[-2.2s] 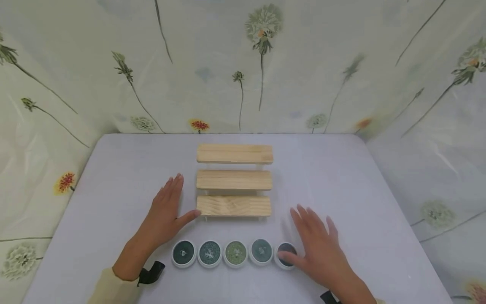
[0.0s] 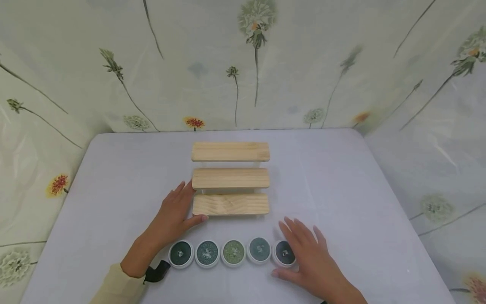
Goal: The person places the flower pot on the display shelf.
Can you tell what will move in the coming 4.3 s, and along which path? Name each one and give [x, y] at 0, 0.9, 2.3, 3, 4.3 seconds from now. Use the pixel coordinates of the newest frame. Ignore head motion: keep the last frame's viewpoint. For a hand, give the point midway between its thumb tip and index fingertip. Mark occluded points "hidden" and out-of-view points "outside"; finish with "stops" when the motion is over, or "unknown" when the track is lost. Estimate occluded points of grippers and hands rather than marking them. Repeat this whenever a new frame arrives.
white pot with dark green top: [285, 253] [285, 253] [285, 251] [287, 222] [271, 149]
right hand: [283, 243] [287, 244] [289, 247] [291, 220] [275, 151]

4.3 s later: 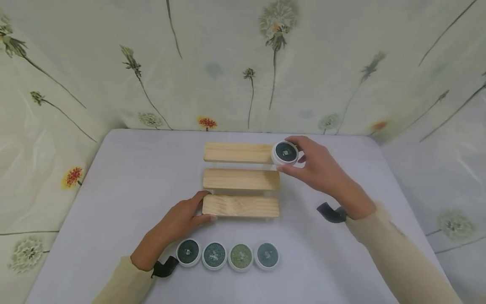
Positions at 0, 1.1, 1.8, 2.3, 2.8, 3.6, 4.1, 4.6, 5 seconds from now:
white pot with dark green top: [285, 154] [274, 145] [269, 145] stops
white pot with light teal top: [267, 256] [267, 256] [267, 256] [267, 256] [267, 256] [268, 245] [267, 199] [255, 154] [249, 145]
right hand: [290, 156] [281, 148] [289, 192] [272, 242] [273, 254] [275, 241] [274, 198] [262, 157] [256, 147]

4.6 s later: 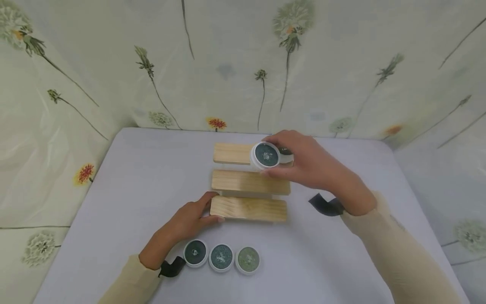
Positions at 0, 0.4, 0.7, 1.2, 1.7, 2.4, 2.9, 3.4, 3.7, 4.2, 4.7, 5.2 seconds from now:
white pot with light teal top: [266, 156] [259, 146] stops
right hand: [273, 159] [266, 149] [266, 150] [266, 150] [264, 149] [281, 154] [275, 195] [256, 245] [255, 253] [254, 255] stops

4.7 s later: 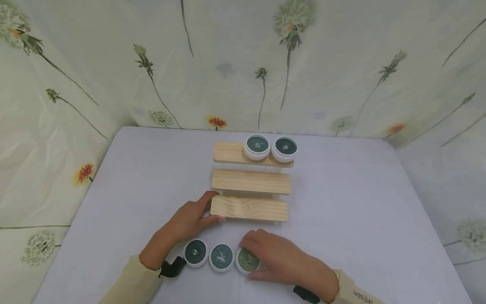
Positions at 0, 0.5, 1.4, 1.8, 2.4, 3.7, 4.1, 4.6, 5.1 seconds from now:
white pot with olive green top: [248, 260] [248, 261] [248, 255] [248, 250] [246, 239] [240, 180] [232, 167] [227, 153] [227, 149]
right hand: [254, 258] [254, 258] [253, 252] [253, 245] [251, 235] [244, 178] [238, 166] [232, 153] [231, 148]

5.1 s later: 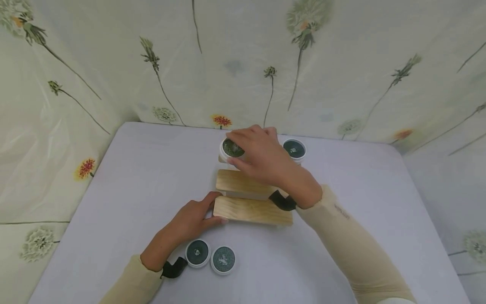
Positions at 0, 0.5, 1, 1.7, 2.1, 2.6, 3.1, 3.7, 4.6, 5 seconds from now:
white pot with speckled teal top: [223, 260] [223, 260] [223, 260] [223, 260] [223, 260] [223, 260] [223, 260] [223, 261] [234, 252] [251, 231]
right hand: [238, 149] [239, 146] [239, 147] [232, 178] [229, 217] [231, 250] [230, 264] [233, 259] [242, 248] [260, 226]

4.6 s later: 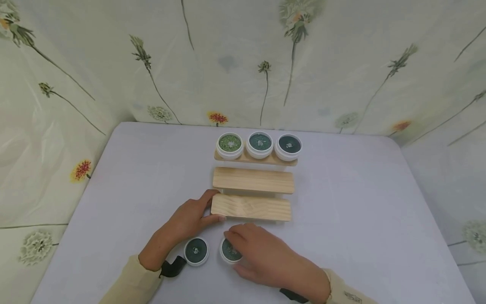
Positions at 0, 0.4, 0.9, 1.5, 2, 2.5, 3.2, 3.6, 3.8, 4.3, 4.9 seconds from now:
white pot with speckled teal top: [232, 250] [248, 228] [271, 201] [279, 190] [283, 182] [285, 178] stops
right hand: [240, 246] [256, 224] [278, 197] [286, 188] [291, 180] [293, 178] [294, 178] [296, 181] [292, 187] [294, 181] [293, 179]

